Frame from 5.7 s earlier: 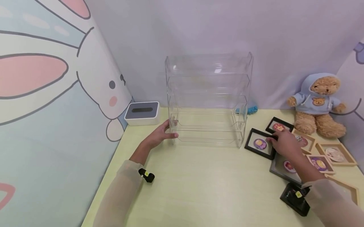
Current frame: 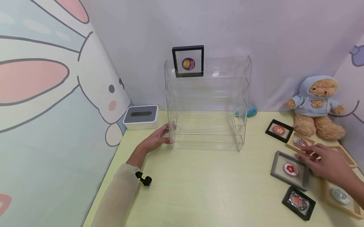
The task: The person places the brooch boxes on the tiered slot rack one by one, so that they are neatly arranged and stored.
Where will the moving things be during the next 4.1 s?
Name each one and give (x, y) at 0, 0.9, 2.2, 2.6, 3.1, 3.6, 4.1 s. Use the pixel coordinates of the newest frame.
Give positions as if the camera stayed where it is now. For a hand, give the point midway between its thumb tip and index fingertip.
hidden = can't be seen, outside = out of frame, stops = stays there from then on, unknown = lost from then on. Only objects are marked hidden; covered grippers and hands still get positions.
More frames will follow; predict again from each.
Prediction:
gray frame box with red flower brooch: (290, 170) (290, 170) (280, 161) (278, 157) (281, 136) (285, 99) (254, 62)
right hand: (304, 155) (310, 166) (298, 154) (297, 150) (305, 131) (312, 86) (278, 41)

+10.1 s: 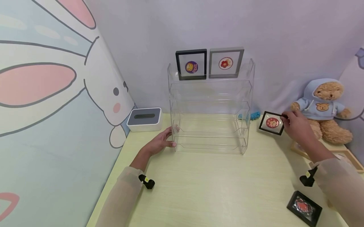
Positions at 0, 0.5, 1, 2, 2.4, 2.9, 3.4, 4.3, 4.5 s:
small black frame box with red and gold brooch: (272, 123) (276, 112) (281, 93) (210, 83) (196, 85) (192, 89) stops
right hand: (287, 117) (292, 106) (302, 85) (218, 73) (202, 76) (198, 80) (200, 80) (271, 109) (282, 117)

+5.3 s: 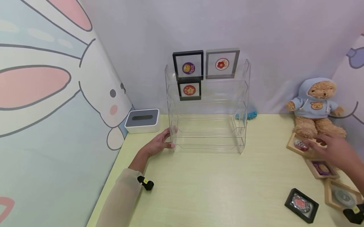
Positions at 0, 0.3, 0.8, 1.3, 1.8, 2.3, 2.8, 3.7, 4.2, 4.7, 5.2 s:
wooden frame box with dark red brooch: (301, 145) (301, 145) (301, 145) (301, 145) (302, 144) (301, 142) (292, 128) (253, 98) (229, 85) (220, 83) (218, 88)
right hand: (317, 143) (323, 146) (323, 145) (322, 146) (323, 143) (321, 137) (311, 122) (267, 87) (238, 73) (227, 73) (225, 79)

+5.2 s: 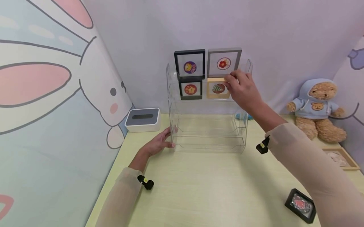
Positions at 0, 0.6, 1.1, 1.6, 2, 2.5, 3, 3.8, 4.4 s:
small wooden frame box with purple brooch: (322, 169) (322, 169) (322, 169) (322, 169) (322, 169) (321, 169) (319, 168) (306, 161) (300, 156)
right hand: (227, 79) (240, 85) (283, 104) (308, 129) (319, 146) (327, 161) (329, 163) (320, 157) (310, 152)

